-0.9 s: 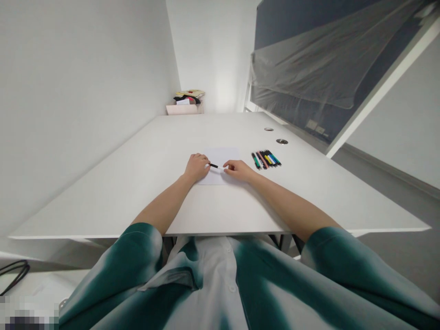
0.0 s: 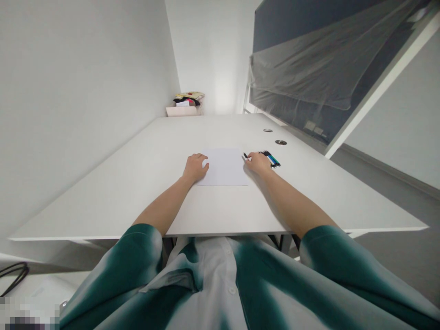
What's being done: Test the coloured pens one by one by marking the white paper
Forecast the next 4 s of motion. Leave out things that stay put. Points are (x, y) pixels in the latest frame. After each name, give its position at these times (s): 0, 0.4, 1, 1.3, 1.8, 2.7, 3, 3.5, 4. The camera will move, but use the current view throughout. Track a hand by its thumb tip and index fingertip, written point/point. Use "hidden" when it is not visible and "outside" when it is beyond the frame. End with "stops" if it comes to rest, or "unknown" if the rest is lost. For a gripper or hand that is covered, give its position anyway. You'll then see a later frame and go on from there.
right hand: (247, 161)/(247, 159) (251, 162)/(251, 160) (254, 160)/(254, 157) (253, 160)/(253, 158) (253, 160)/(252, 158) (248, 157)/(248, 154) (230, 168)/(231, 162) stops

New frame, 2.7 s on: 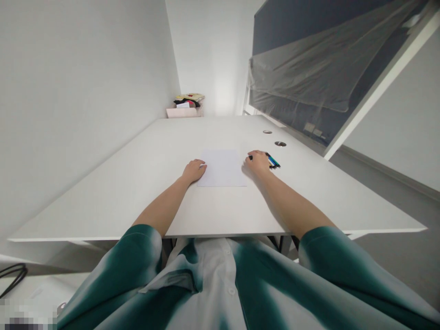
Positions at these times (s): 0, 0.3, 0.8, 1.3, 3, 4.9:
right hand: (248, 159)/(247, 156) (229, 169)/(231, 164) (229, 170)/(230, 167) (229, 170)/(230, 166) (228, 167)/(231, 162) unknown

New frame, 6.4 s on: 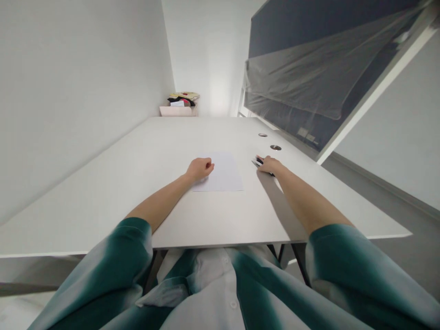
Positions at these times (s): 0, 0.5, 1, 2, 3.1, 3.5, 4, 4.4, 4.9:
bunch of coloured pens: (263, 164) (221, 155) (211, 165) (146, 165) (153, 167) (155, 168) (154, 167) (156, 167) (152, 168)
left hand: (212, 165)/(209, 170) (227, 163)/(224, 159) (217, 165)/(217, 165) (154, 168)/(139, 164) (164, 166)/(154, 160) (170, 168)/(159, 162) (169, 172)/(157, 162) (169, 164)/(161, 157) (191, 171)/(188, 166)
right hand: (260, 172)/(264, 163) (216, 155)/(216, 153) (210, 158)/(209, 157) (251, 156)/(249, 158) (243, 171)/(242, 170) stops

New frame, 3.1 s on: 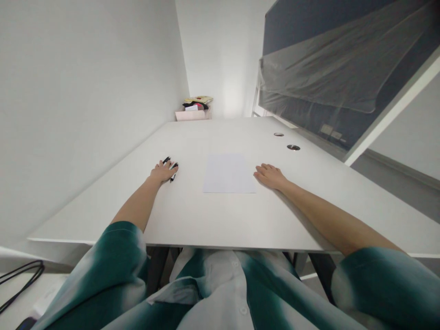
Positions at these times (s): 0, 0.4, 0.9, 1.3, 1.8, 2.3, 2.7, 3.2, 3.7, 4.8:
left hand: (177, 167)/(169, 162) (183, 169)/(173, 163) (182, 173)/(172, 164) (182, 165)/(175, 159) (202, 172)/(200, 167) (202, 173)/(199, 167) (202, 173)/(199, 168) (202, 172)/(199, 168) (202, 172)/(199, 168) (183, 170)/(185, 166)

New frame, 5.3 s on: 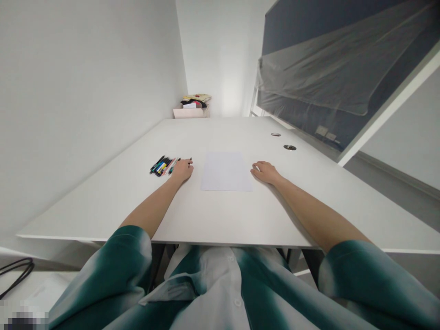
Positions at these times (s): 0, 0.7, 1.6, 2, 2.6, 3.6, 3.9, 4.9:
black and white pen: (184, 165) (224, 167) stops
left hand: (189, 166)/(192, 163) (215, 177)/(220, 162) (212, 168)/(213, 167) (213, 165)/(211, 164) (215, 167)/(212, 165) (213, 166)/(211, 166) stops
right hand: (252, 170)/(252, 166) (231, 176)/(229, 168) (236, 169)/(237, 169) (237, 163)/(239, 162) (238, 167)/(241, 165) stops

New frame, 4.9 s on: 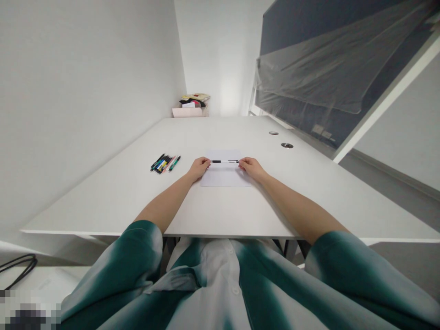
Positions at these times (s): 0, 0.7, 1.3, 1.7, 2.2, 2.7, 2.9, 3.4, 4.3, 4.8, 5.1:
right hand: (237, 163)/(239, 165) (237, 162)/(239, 165) (237, 161)/(239, 166) (237, 161)/(240, 167) (237, 160)/(240, 167) (237, 159)/(240, 167) (236, 160)/(240, 167) (237, 163)/(239, 164) (234, 164)/(233, 170) (232, 168)/(230, 165) (235, 170)/(230, 167)

